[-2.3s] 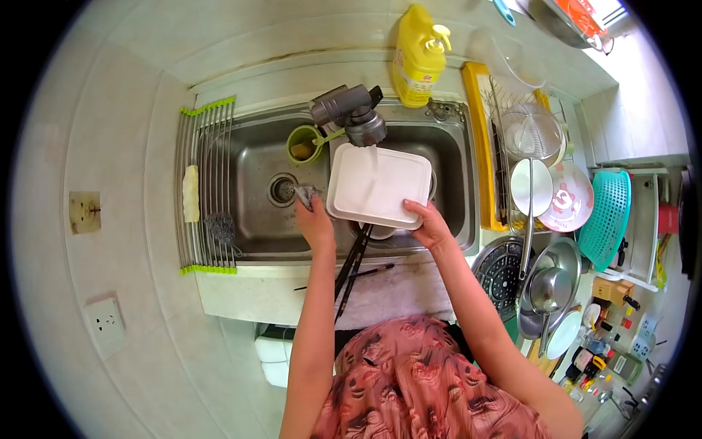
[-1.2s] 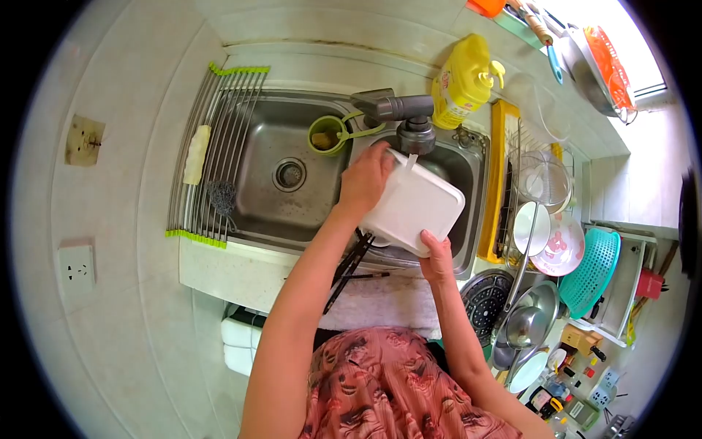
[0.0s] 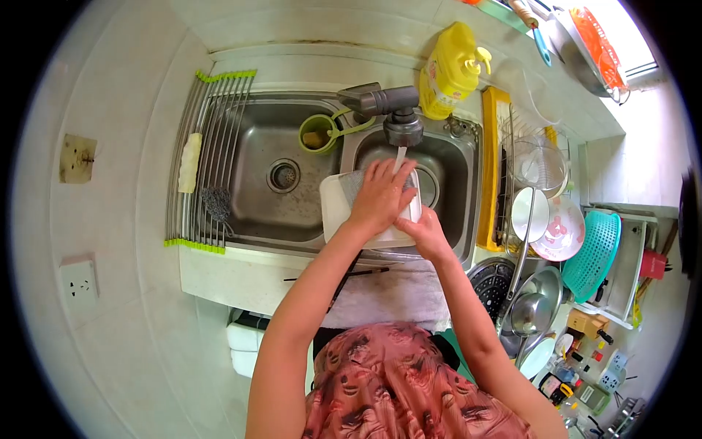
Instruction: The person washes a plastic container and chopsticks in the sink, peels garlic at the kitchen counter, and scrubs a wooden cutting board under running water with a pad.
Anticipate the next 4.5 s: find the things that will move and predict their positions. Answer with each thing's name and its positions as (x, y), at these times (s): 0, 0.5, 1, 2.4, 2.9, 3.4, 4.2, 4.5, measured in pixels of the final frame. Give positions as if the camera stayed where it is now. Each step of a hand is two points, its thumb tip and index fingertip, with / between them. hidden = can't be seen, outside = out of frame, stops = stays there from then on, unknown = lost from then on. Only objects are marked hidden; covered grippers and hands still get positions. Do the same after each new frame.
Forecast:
white rectangular plastic tray: (367, 209) (380, 185) (369, 209) (394, 187) (371, 207) (378, 189) stops
grey scouring cloth: (361, 184) (359, 174) (357, 162) (353, 206) (371, 164) (380, 193) (368, 192) (374, 192)
left hand: (411, 192)/(411, 167) (336, 164)/(342, 171) (416, 162)/(410, 161) (338, 154)/(341, 166) (424, 165)/(427, 146) (427, 210)/(422, 177) (389, 197)/(404, 190) (365, 191)/(374, 174)
right hand: (396, 221)/(395, 212) (409, 187)/(406, 177) (391, 217)/(392, 201) (418, 200)/(418, 185) (399, 205)/(403, 191) (420, 187)/(410, 181) (421, 196)/(409, 191) (422, 192)/(411, 188)

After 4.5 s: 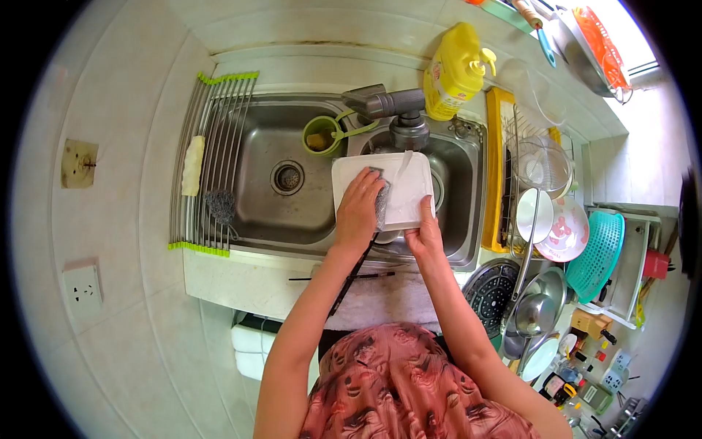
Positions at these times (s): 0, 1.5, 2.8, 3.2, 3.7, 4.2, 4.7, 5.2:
white rectangular plastic tray: (385, 191) (414, 195) (412, 213) (412, 205) (398, 207) (385, 211) (387, 194) (393, 220)
grey scouring cloth: (380, 195) (382, 196) (372, 188) (404, 178) (367, 178) (355, 201) (349, 199) (400, 172)
left hand: (371, 194)/(379, 177) (377, 190)/(365, 192) (368, 178)/(361, 185) (402, 171)/(388, 148) (367, 176)/(351, 160) (378, 221)/(370, 205) (385, 235)/(368, 206) (375, 251)/(366, 211)
right hand: (427, 194)/(416, 190) (452, 203)/(445, 197) (430, 225)/(430, 212) (431, 210)/(430, 196) (426, 202)/(418, 198) (366, 203)/(370, 169) (354, 192)/(346, 180) (407, 157)/(407, 166)

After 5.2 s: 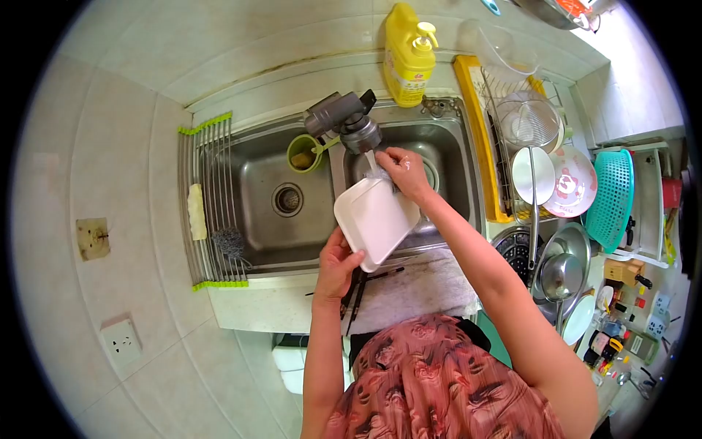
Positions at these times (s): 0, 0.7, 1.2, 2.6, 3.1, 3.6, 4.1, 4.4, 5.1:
white rectangular plastic tray: (377, 219) (365, 208) (357, 201) (377, 205) (385, 209) (397, 216) (372, 202) (385, 201) (363, 192)
grey scouring cloth: (377, 170) (377, 165) (372, 163) (402, 193) (364, 187) (332, 194) (401, 165) (376, 173) (377, 206)
left hand: (366, 253)/(351, 217) (360, 224)/(352, 207) (336, 211)/(337, 202) (345, 208)/(360, 199) (347, 211)/(361, 203) (355, 212)/(363, 205) (333, 211)/(350, 201) (332, 204)/(359, 193) (340, 200)/(342, 190)
right hand: (380, 155)/(384, 162) (380, 152)/(377, 140) (357, 192)/(352, 164) (405, 205)/(397, 173) (381, 200)/(366, 185) (351, 215)/(336, 206) (405, 189)/(394, 169) (376, 196)/(364, 183) (385, 229)/(375, 222)

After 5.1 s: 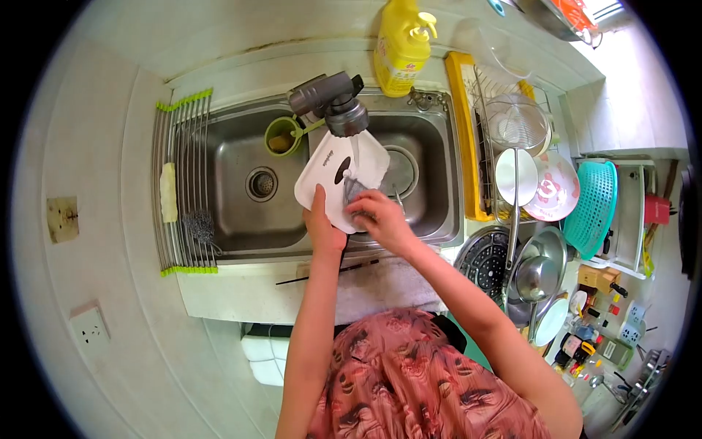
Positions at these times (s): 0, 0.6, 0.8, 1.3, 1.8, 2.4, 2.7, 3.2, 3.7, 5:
white rectangular plastic tray: (342, 179) (357, 197) (350, 201) (356, 186) (341, 189) (360, 194) (360, 181) (359, 168) (346, 182) (350, 171)
grey scouring cloth: (355, 194) (324, 201) (336, 157) (398, 159) (366, 161) (397, 164) (386, 166) (335, 188) (342, 176) (336, 201)
left hand: (318, 186)/(320, 176) (342, 213)/(332, 196) (338, 218)/(329, 198) (332, 213)/(326, 194) (330, 190)/(324, 181) (314, 186)/(327, 181) (314, 188)/(340, 174) (303, 182)/(335, 170) (305, 184)/(318, 180) (312, 177)/(325, 176)
right hand: (363, 219)/(352, 211) (332, 201)/(317, 180) (338, 178)/(329, 165) (395, 162)/(393, 146) (364, 159)/(366, 148) (393, 162)/(401, 147) (393, 175)/(390, 149) (339, 203)/(330, 195) (345, 185)/(336, 172) (343, 214)/(337, 209)

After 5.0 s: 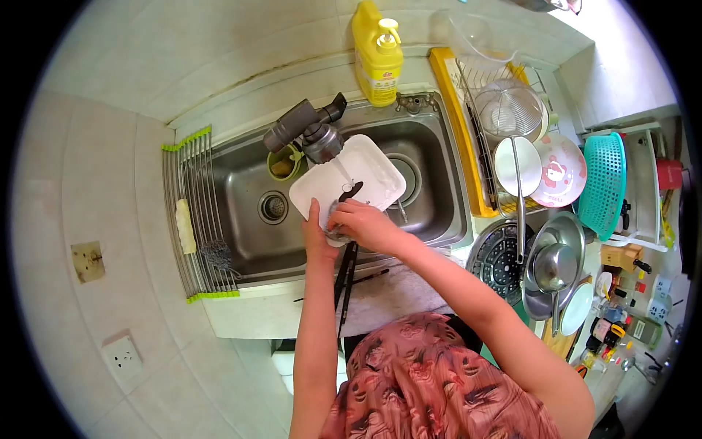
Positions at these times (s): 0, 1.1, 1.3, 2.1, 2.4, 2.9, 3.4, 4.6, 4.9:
white rectangular plastic tray: (347, 188) (355, 196) (363, 194) (358, 193) (352, 189) (347, 200) (325, 204) (471, 97) (472, 86)
grey scouring cloth: (333, 219) (406, 179) (385, 170) (306, 188) (334, 224) (366, 132) (352, 143) (487, 216) (484, 213)
left hand: (311, 200)/(325, 196) (294, 210)/(320, 193) (306, 205)/(332, 189) (292, 196)/(321, 187) (310, 200)/(323, 192) (312, 210)/(319, 201) (308, 221)/(305, 215) (510, 111)/(501, 106) (510, 92)/(500, 88)
right hand: (342, 231)/(335, 228) (397, 185)/(400, 172) (388, 185)/(390, 167) (309, 189)/(304, 177) (344, 240)/(335, 231) (362, 127)/(358, 98) (350, 143)/(350, 115) (486, 211)/(488, 200) (482, 210)/(483, 200)

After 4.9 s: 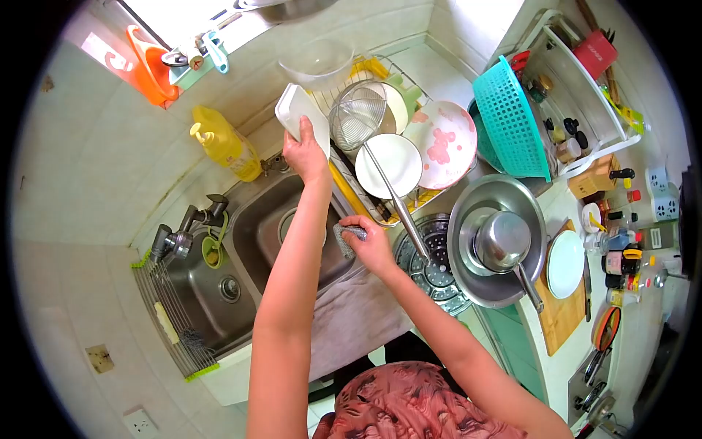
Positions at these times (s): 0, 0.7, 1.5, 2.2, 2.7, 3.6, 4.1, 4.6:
white rectangular plastic tray: (304, 121) (323, 118) stops
grey scouring cloth: (349, 236) (338, 243) (312, 302) (309, 285) (209, 209) (239, 244) (257, 263) (237, 263)
bunch of black chopsticks: (270, 333) (270, 333) (276, 320) (255, 324) (244, 295) (240, 289) (250, 281) (247, 289)
dark faucet lever: (217, 204) (217, 204) hidden hidden (204, 206) (206, 202) (200, 204) (200, 204)
left hand: (302, 116)/(301, 115) (309, 211)/(301, 199) (281, 348)/(268, 338) (257, 345)/(254, 339) (250, 301)/(256, 291) (242, 289)/(250, 280) (251, 278)/(262, 279) (248, 285)/(262, 291)
right hand: (343, 235)/(344, 224) (329, 241)/(328, 232) (308, 301)/(305, 292) (304, 284)/(302, 276) (200, 209)/(204, 194) (208, 198)/(210, 189) (249, 254)/(256, 256) (236, 251)/(237, 253)

